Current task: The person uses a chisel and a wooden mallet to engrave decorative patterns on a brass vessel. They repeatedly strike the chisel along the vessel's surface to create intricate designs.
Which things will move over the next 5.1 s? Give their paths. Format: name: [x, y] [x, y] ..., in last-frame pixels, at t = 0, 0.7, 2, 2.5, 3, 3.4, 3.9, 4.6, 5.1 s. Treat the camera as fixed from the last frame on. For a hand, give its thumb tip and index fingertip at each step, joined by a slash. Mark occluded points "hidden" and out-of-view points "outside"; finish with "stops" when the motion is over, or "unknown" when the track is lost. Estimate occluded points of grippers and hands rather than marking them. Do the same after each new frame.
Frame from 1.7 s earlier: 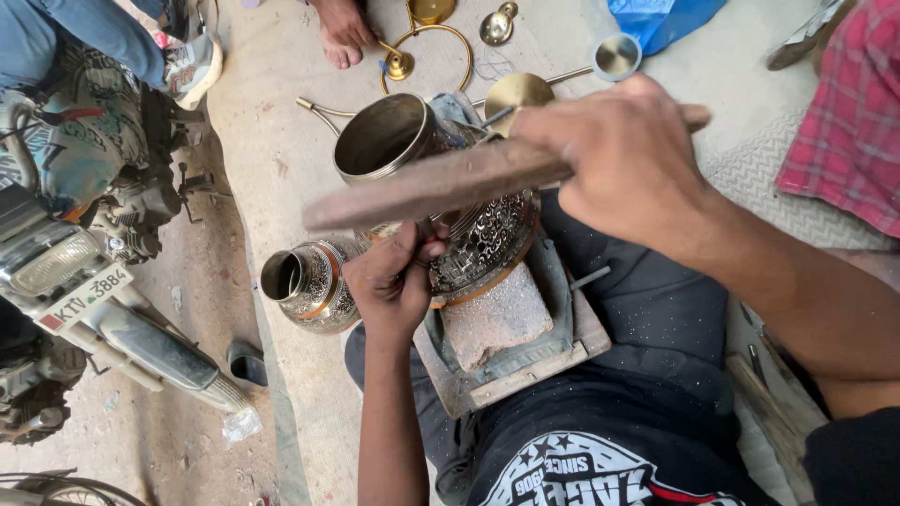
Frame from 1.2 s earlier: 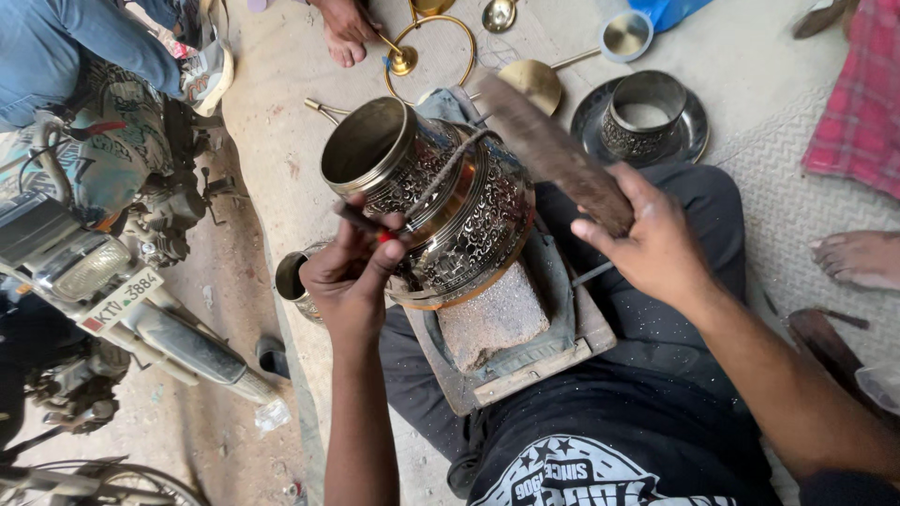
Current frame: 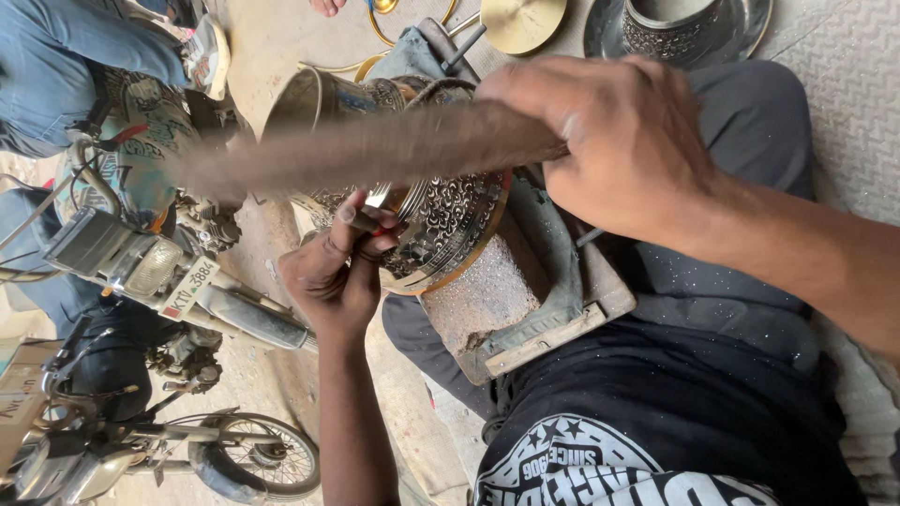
wooden stick mallet: [422, 143] [429, 149] [538, 126] [466, 139] [488, 180] [484, 188] [475, 178] [672, 99] [560, 127]
small metal chisel with red band: [370, 225] [363, 229] [396, 207] [395, 216] [395, 219] [394, 222] [393, 225] [418, 201] [399, 232]
left hand: [382, 228]/[364, 201] [374, 232]/[366, 208] [394, 218]/[385, 183] [388, 226]/[397, 198] [386, 224]/[391, 200] [385, 227]/[386, 204] [384, 231]/[383, 210] [398, 225]/[418, 174] [407, 238]/[398, 202]
right hand: [533, 134]/[492, 102] [555, 143]/[510, 103] [620, 126]/[597, 107] [579, 135]/[559, 110] [582, 158]/[562, 133] [578, 159]/[564, 152] [588, 162]/[567, 149] [590, 153]/[598, 127] [593, 211]/[607, 164]

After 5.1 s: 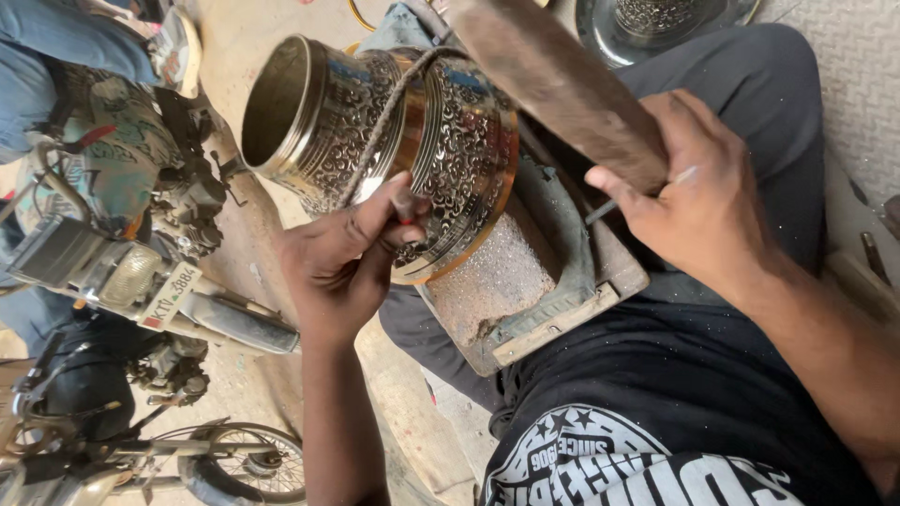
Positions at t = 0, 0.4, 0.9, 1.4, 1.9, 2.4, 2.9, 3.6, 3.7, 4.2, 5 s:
wooden stick mallet: [570, 91] [552, 152] [677, 126] [554, 205] [696, 149] [557, 193] [529, 165] [539, 134] [568, 137] [508, 167] [504, 175]
small metal chisel with red band: [405, 208] [440, 229] [444, 225] [438, 227] [432, 230] [434, 222] [435, 214] [438, 208] [435, 208] hidden hidden
left hand: [412, 217]/[405, 173] [414, 232]/[429, 211] [400, 231]/[433, 215] [403, 228]/[430, 212] [398, 229]/[428, 212] [410, 232]/[427, 215] [418, 226]/[427, 214] [426, 219]/[430, 202] [425, 220]/[429, 201] [413, 219]/[429, 199] [412, 218]/[429, 190]
right hand: [606, 181]/[622, 128] [610, 177]/[597, 143] [609, 188]/[600, 171] [620, 204]/[613, 186] [615, 202]/[616, 188] [629, 186]/[629, 171] [638, 163]/[621, 146] [606, 156]/[617, 149] [608, 152]/[615, 147] [593, 147]/[592, 145] [581, 171]/[578, 156]

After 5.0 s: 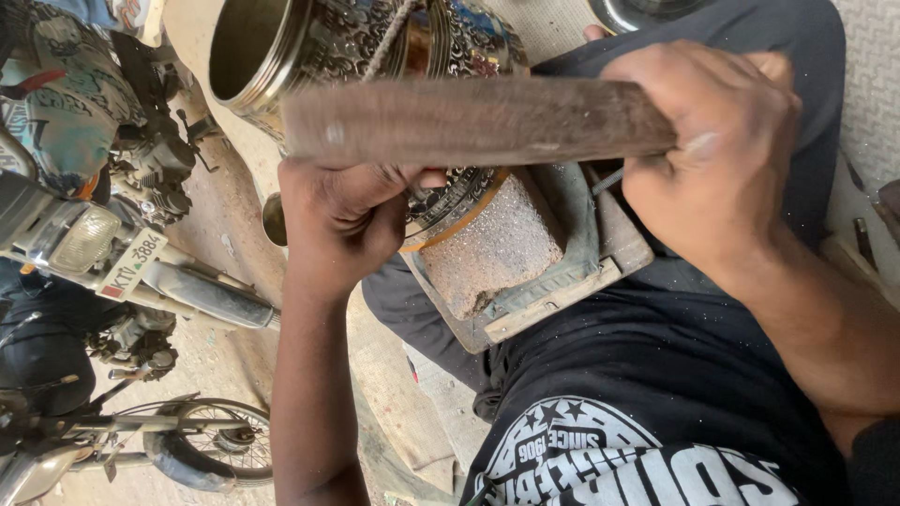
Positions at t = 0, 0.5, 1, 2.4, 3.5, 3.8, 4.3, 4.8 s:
wooden stick mallet: [520, 119] [653, 76] [555, 64] [498, 83] outside [473, 44] [444, 7] outside
small metal chisel with red band: hidden [455, 148] [445, 128] hidden [405, 132] [401, 129] [395, 126] [390, 119]
left hand: [412, 167]/[438, 129] [425, 170]/[445, 141] [430, 153]/[432, 103] [410, 157]/[423, 98] [399, 141]/[395, 98] [400, 133]/[378, 89] [399, 134]/[379, 91] [394, 149]/[379, 97]
right hand: [607, 118]/[609, 97] [603, 131]/[610, 111] [631, 111]/[616, 63] [642, 50]/[617, 9] [601, 25]/outside [629, 2]/outside outside outside

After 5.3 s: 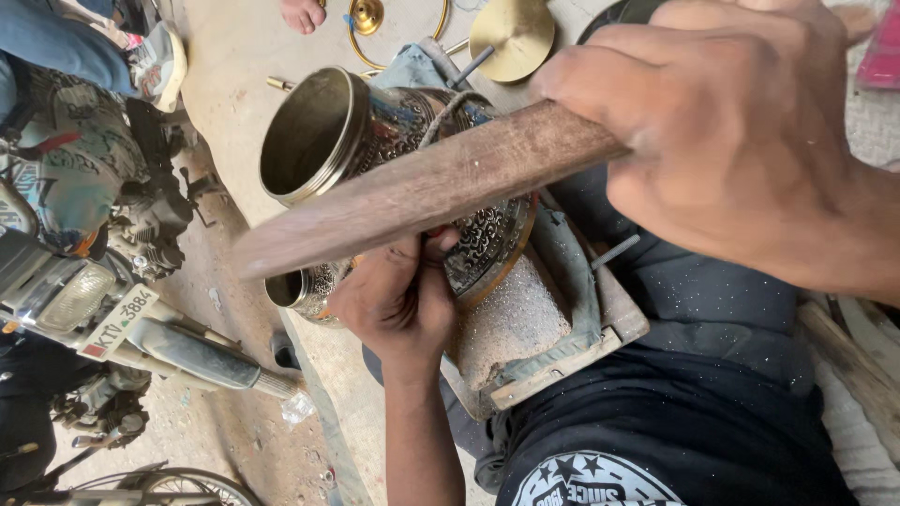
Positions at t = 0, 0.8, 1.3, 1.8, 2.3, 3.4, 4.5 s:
wooden stick mallet: [485, 166] outside [456, 117] [416, 103] [403, 100] [448, 197] [413, 196]
small metal chisel with red band: [413, 218] [395, 220] [403, 229] [396, 216] [402, 215] [417, 270] [419, 256]
left hand: [423, 237]/[420, 195] [418, 225]/[365, 193] [416, 225]/[371, 196] [414, 224]/[365, 191] [418, 230]/[381, 197] [416, 261]/[387, 239] [422, 260]/[401, 237]
right hand: [602, 132]/[582, 99] [543, 49]/[505, 6] [603, 57]/[521, 30] [589, 72]/[500, 40] [586, 93]/[523, 57] [517, 151]/[463, 109] [568, 155]/[499, 141]

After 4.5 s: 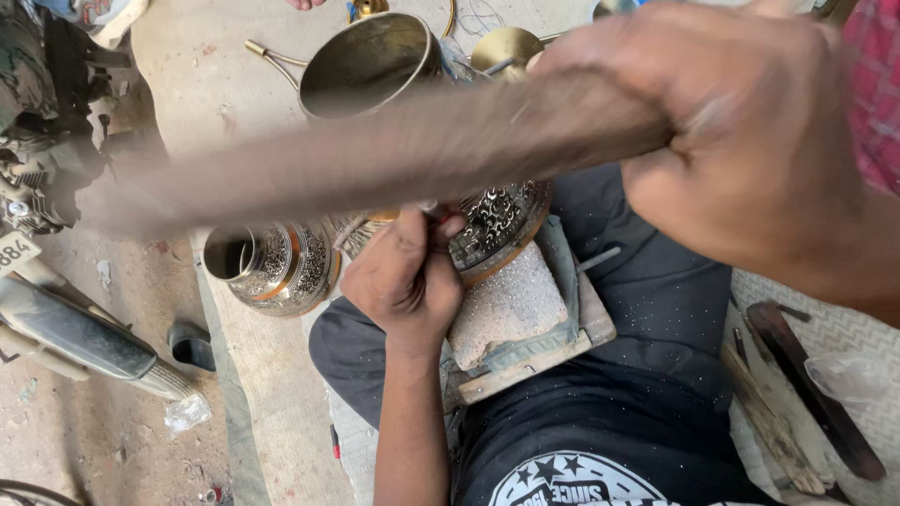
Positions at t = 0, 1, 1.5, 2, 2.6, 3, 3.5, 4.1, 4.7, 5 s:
wooden stick mallet: [464, 138] [512, 67] [547, 167] [501, 169] [490, 201] [516, 103] [480, 149] [472, 183] [469, 208] [508, 210]
small metal chisel with red band: [435, 215] [437, 225] hidden hidden hidden [445, 243] [435, 244] hidden hidden hidden
left hand: [431, 224]/[427, 187] [432, 224]/[432, 193] [421, 234]/[423, 207] [424, 237]/[429, 210] [433, 244]/[440, 236] [429, 243]/[442, 205] [422, 260]/[431, 245] [421, 264]/[436, 254] [421, 268]/[433, 261] [422, 257]/[432, 242]
right hand: [629, 126]/[578, 92] [614, 111]/[594, 81] [624, 132]/[606, 92] [635, 148]/[609, 107] [630, 165]/[600, 112] [649, 162]/[633, 113] [617, 166]/[605, 133] [594, 173]/[592, 151] [616, 181]/[626, 182] [596, 175]/[602, 168]

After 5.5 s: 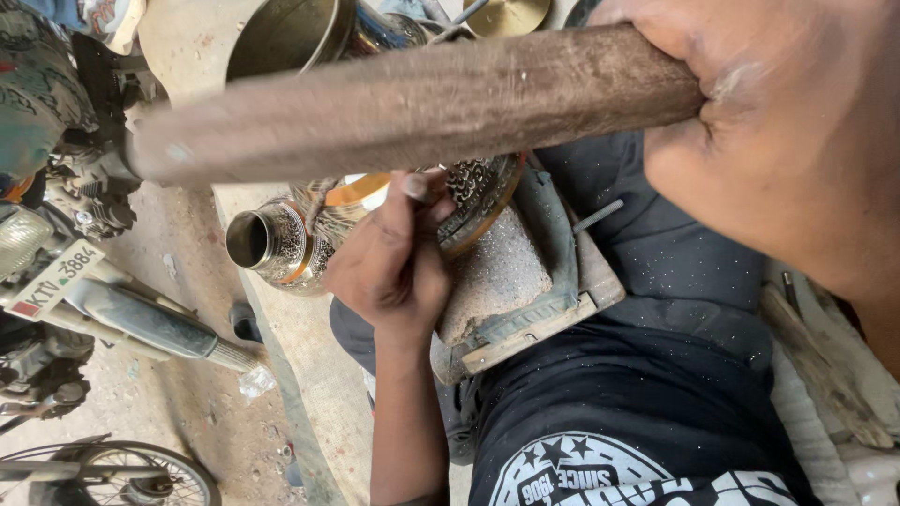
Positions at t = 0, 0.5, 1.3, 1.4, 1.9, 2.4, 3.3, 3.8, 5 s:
wooden stick mallet: [485, 98] [536, 37] [436, 137] [434, 132] [459, 155] [498, 118] [557, 146] [730, 92] [650, 28]
small metal chisel with red band: [422, 188] [411, 204] [400, 213] [401, 209] [415, 201] [430, 192] [467, 188] [487, 185] [519, 169]
left hand: [413, 206]/[394, 166] [405, 204]/[400, 169] [397, 222]/[389, 185] [395, 227]/[388, 184] [398, 227]/[403, 185] [412, 217]/[429, 164] [439, 216]/[469, 169] [435, 213]/[478, 169] [468, 199]/[499, 183]
right hand: [644, 90]/[602, 51] [587, 97]/[563, 63] [571, 94]/[552, 74] [575, 98]/[552, 66] [573, 115]/[534, 72] [619, 134]/[597, 102] [628, 153]/[638, 128] [622, 158]/[624, 133] [643, 165]/[652, 127]

